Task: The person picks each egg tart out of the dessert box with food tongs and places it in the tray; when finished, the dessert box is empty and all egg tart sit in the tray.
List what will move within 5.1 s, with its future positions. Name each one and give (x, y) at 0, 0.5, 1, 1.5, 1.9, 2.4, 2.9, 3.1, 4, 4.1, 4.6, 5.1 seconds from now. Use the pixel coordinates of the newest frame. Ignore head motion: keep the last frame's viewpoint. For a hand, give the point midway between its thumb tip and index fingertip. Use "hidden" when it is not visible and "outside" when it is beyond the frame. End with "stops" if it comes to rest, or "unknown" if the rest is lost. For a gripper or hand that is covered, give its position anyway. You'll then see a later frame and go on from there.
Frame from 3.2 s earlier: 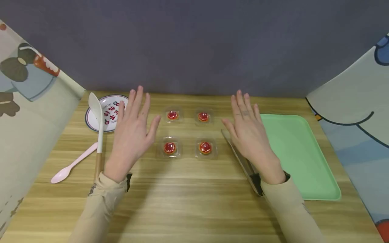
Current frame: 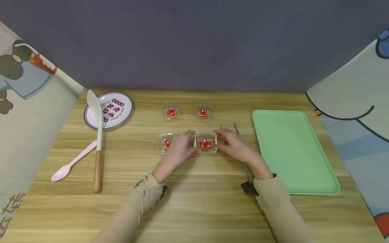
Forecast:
clear plastic dome lid: (205, 142) (206, 137) (208, 136) (210, 144) (214, 158) (216, 169) (216, 174) (217, 174) (216, 175) (216, 175) (216, 175) hidden
left hand: (198, 142) (195, 136) (198, 143) (199, 145) (203, 152) (207, 166) (207, 169) (207, 168) (178, 148) (170, 145) (153, 139) (157, 144)
right hand: (217, 139) (218, 133) (224, 132) (225, 134) (225, 146) (226, 161) (224, 165) (223, 164) (222, 147) (216, 145) (185, 134) (181, 135)

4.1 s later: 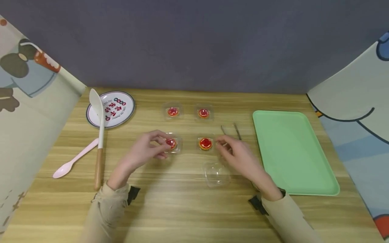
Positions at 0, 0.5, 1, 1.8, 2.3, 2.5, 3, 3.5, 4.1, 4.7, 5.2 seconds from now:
left hand: (170, 144) (154, 138) (158, 143) (161, 145) stops
right hand: (216, 144) (186, 133) (182, 134) (180, 143) (180, 141) (180, 142) (180, 142) (179, 143) (179, 140) stops

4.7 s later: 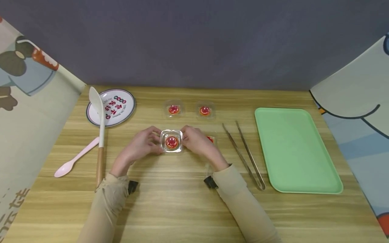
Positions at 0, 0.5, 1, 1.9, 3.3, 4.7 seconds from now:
clear plastic dome lid: (171, 140) (172, 141) (172, 141) (172, 141) (172, 141) (155, 133)
left hand: (164, 143) (164, 143) (164, 142) (164, 141) (164, 141) (145, 135)
right hand: (181, 139) (181, 138) (182, 137) (182, 138) (181, 138) (168, 124)

